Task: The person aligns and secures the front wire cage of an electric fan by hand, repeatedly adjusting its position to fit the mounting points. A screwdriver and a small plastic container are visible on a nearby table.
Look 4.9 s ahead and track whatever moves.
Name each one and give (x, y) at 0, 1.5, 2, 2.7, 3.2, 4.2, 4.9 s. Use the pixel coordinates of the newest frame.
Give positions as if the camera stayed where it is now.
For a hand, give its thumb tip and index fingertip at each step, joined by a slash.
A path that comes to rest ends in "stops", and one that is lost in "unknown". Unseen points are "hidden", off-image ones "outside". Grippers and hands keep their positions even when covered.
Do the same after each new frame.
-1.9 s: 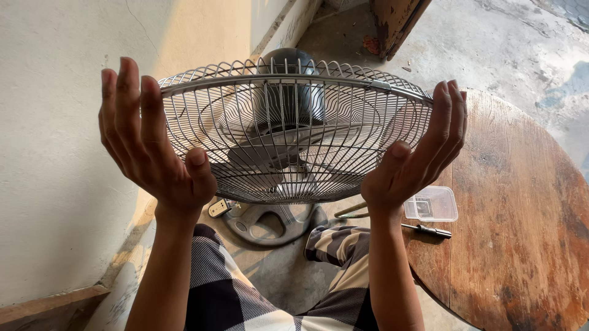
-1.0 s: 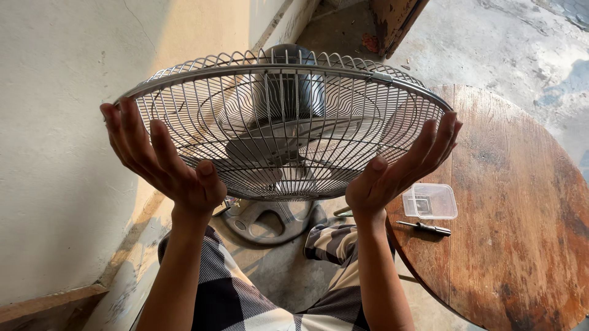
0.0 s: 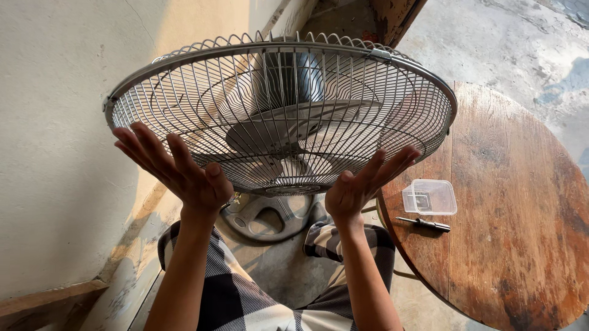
electric fan with wire cage: (281, 123) (273, 116) (261, 114) (262, 123) (265, 124) (265, 132) (255, 130)
left hand: (211, 166)/(170, 139) (230, 188)/(191, 166) (212, 176)/(165, 146) (211, 177)/(168, 150) (212, 174)/(172, 146) (300, 207)/(277, 180) (289, 216)/(269, 197)
right hand: (353, 176)/(384, 153) (320, 196)/(349, 184) (372, 154)/(399, 107) (373, 186)/(406, 148) (372, 199)/(411, 171) (341, 220)/(377, 202) (340, 223)/(380, 206)

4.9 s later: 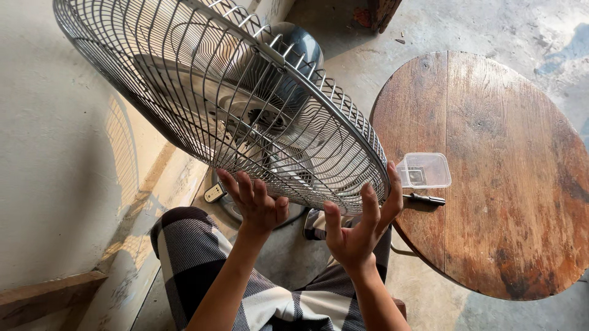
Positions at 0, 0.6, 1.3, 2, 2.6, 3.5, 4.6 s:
electric fan with wire cage: (239, 112) (242, 111) (242, 105) (239, 103) (243, 100) (242, 100) (249, 100)
left hand: (281, 200)/(258, 181) (282, 200)/(260, 188) (285, 193)/(269, 185) (281, 196)/(273, 182) (287, 198)/(281, 185) (288, 201)/(278, 183) (273, 197)/(262, 180)
right hand: (329, 204)/(368, 184) (333, 201)/(368, 183) (331, 197)/(352, 189) (312, 203)/(330, 196) (303, 205)/(325, 184) (302, 202)/(318, 180) (306, 199)/(321, 179)

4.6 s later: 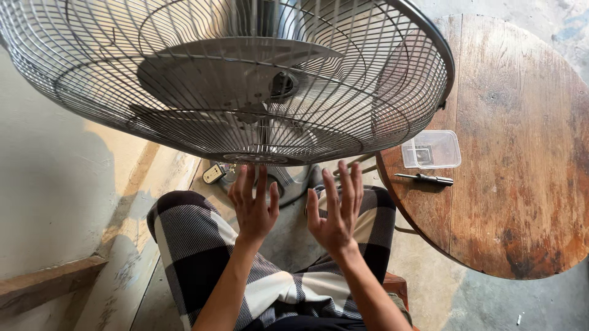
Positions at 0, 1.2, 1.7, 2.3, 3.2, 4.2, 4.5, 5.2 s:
electric fan with wire cage: (248, 81) (267, 79) (275, 82) (279, 87) (276, 97) (280, 94) (278, 96) (279, 100)
left hand: (275, 186)/(263, 167) (257, 26)/outside (256, 45)/outside (234, 69)/outside (240, 73)/(188, 0) (252, 73)/(205, 2) (249, 78)/(202, 8) (220, 84)/(178, 11)
right hand: (309, 189)/(326, 169) (302, 105)/(333, 41) (330, 63)/outside (379, 38)/outside (382, 16)/outside outside outside/(371, 2) (374, 53)/(378, 29)

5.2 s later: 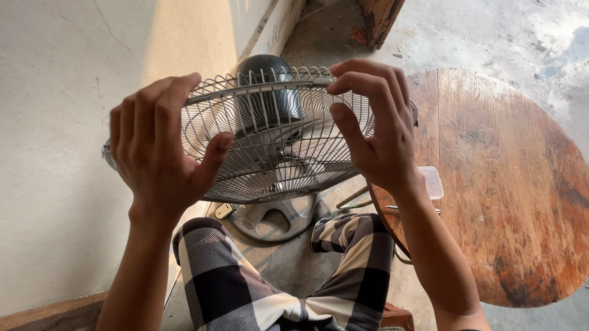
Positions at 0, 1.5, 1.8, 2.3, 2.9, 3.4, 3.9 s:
electric fan with wire cage: (269, 143) (266, 133) (261, 135) (260, 131) (257, 128) (256, 128) (252, 127)
left hand: (222, 138)/(190, 89) (194, 161)/(151, 132) (192, 165)/(148, 137) (190, 168)/(153, 146) (251, 150)/(223, 115) (249, 169)/(231, 146) (249, 187)/(237, 168)
right hand: (334, 105)/(336, 88) (355, 148)/(383, 115) (350, 156)/(375, 128) (336, 172)/(355, 152) (392, 86)/(374, 61) (402, 115)/(392, 82) (394, 132)/(410, 86)

